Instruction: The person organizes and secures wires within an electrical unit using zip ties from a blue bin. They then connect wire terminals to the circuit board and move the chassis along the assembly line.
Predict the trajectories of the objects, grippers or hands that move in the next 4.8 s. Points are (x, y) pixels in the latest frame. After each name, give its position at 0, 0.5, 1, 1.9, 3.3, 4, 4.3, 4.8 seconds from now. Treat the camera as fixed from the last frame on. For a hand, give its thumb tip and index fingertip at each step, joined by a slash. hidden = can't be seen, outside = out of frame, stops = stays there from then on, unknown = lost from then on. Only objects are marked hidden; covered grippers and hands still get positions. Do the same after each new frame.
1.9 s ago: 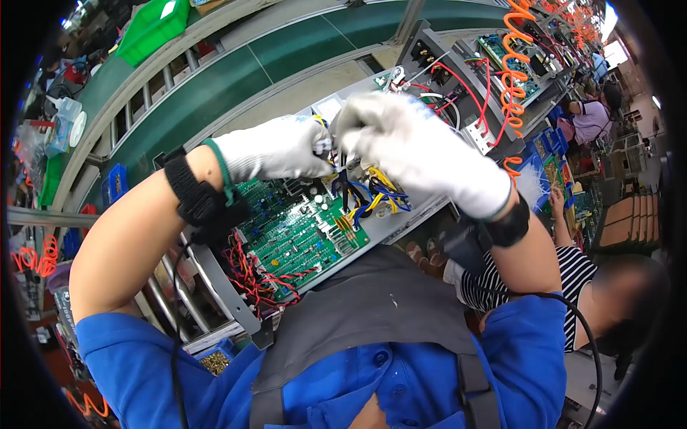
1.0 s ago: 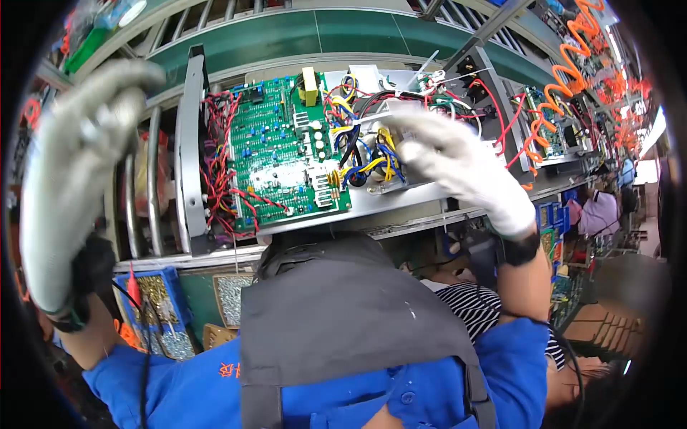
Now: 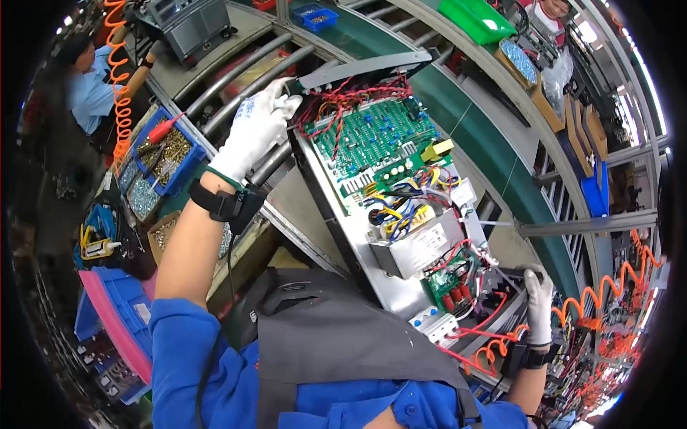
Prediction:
bunch of white zip ties: hidden hidden (313, 187) (315, 146) (327, 168) (293, 180) (303, 166) (314, 167)
white zip tie: hidden hidden hidden (306, 118) (353, 152) (331, 147) (322, 145) hidden
left hand: (290, 106)/(285, 87) (327, 231)/(343, 225) (321, 174)/(327, 160) (302, 115)/(320, 124) (349, 165)/(353, 155) (314, 177)/(323, 177) (327, 157)/(334, 154) (336, 158)/(335, 145)
right hand: (528, 273)/(526, 270) (333, 226)/(329, 212) (364, 166)/(373, 165) (384, 122)/(366, 106) (378, 151)/(370, 130) (385, 170)/(374, 140) (372, 175)/(364, 158) (373, 156)/(369, 130)

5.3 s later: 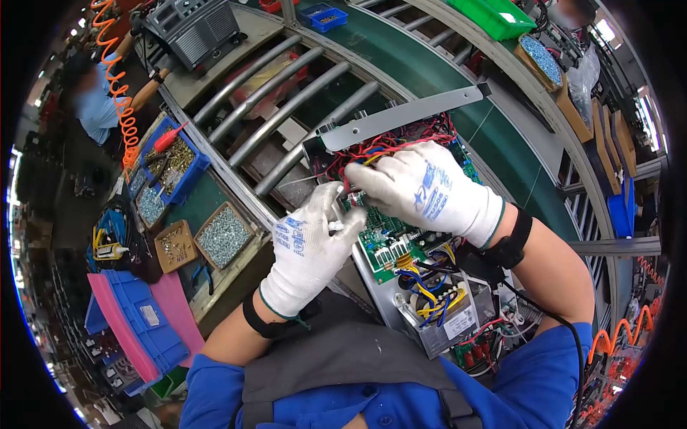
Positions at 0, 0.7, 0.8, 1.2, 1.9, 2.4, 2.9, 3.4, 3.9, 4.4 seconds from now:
bunch of white zip ties: (335, 226) (351, 204) (353, 214) (362, 253) (347, 208) (356, 220) hidden hidden hidden hidden
white zip tie: hidden (368, 183) (369, 183) (373, 185) (381, 189) (387, 192) (385, 204) (388, 219) (383, 208) (376, 194)
left hand: (358, 215)/(336, 190) (359, 192)/(362, 168) (354, 203)/(354, 170) (374, 193)/(388, 207) (370, 203)/(367, 188) (388, 209)/(379, 207) (387, 221)/(380, 211) (374, 197)/(372, 170) (368, 217)/(378, 183) (462, 318)/(477, 303)
right hand: (376, 196)/(360, 170) (381, 196)/(368, 168) (378, 185)/(368, 165) (385, 186)/(377, 171) (404, 194)/(394, 185) (403, 185)/(391, 176) (395, 201)/(389, 196) (412, 263)/(409, 260) (409, 267)/(399, 234) (456, 339)/(457, 320)

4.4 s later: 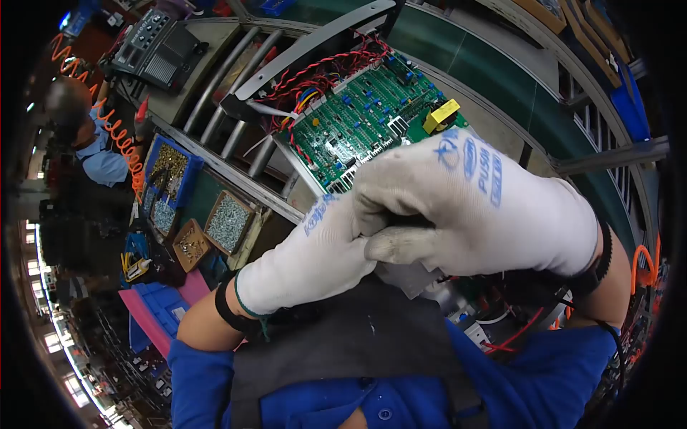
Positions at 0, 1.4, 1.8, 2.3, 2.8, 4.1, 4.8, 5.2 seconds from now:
bunch of white zip ties: hidden (325, 197) (202, 172) (316, 117) (313, 81) (317, 92) (311, 99) (314, 98)
white zip tie: hidden hidden (321, 176) hidden hidden (333, 74) (345, 85) (346, 95)
left hand: (406, 231)/(422, 209) (322, 169)/(330, 138) (287, 158)/(290, 139) (314, 126)/(309, 109) (333, 96)/(340, 113) (320, 99)/(319, 96) (334, 109)/(334, 110) (338, 106)/(338, 111)
right hand: (385, 256)/(380, 228) (364, 84)/(367, 71) (310, 93)/(317, 90) (324, 85)/(326, 83) (356, 86)/(345, 74) (343, 74)/(343, 66) (348, 72)/(344, 77) (345, 75)/(339, 77)

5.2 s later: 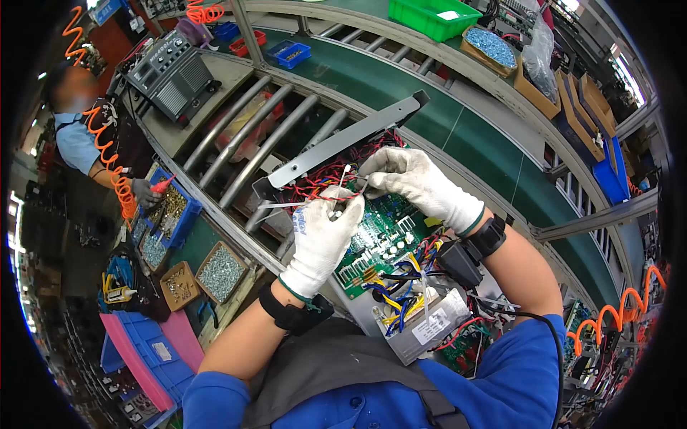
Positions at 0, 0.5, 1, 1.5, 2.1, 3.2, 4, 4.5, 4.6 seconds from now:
bunch of white zip ties: (338, 191) (341, 189) (330, 300) (348, 212) (364, 182) (317, 233) (386, 165) (386, 158) (386, 157)
white zip tie: (363, 188) (359, 189) (357, 140) stops
white zip tie: hidden hidden hidden hidden hidden (415, 213) (390, 120) hidden hidden
left hand: (359, 203)/(357, 205) (363, 192)/(351, 195) (332, 278)/(322, 280) (334, 203)/(340, 176) (350, 189)/(338, 167) (367, 213)/(363, 177) (377, 175)/(376, 169) (377, 169)/(373, 165) (377, 168)/(372, 166)
right hand: (372, 179)/(364, 176) (378, 197)/(368, 189) (386, 191)/(375, 162) (405, 156)/(401, 144) (361, 170)/(348, 157) (436, 219)/(441, 224) (400, 147)/(391, 130) (395, 150)/(387, 134) (391, 149)/(383, 133)

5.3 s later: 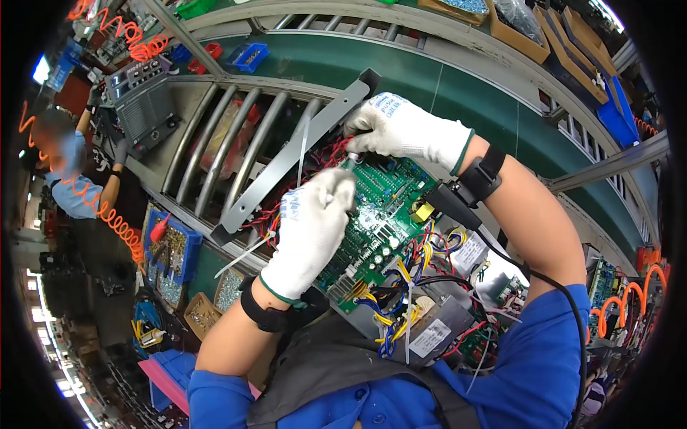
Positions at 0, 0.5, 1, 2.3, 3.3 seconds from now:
white zip tie: hidden (348, 145) hidden (369, 161) (370, 135)
left hand: (349, 183)/(352, 169) (343, 157)/(340, 150) (350, 168)/(344, 146) (351, 166)/(349, 170) (361, 160)/(351, 154)
right hand: (353, 147)/(353, 137) (362, 152)/(364, 143) (365, 158)/(364, 157) (380, 169)/(383, 169) (375, 133)/(365, 142)

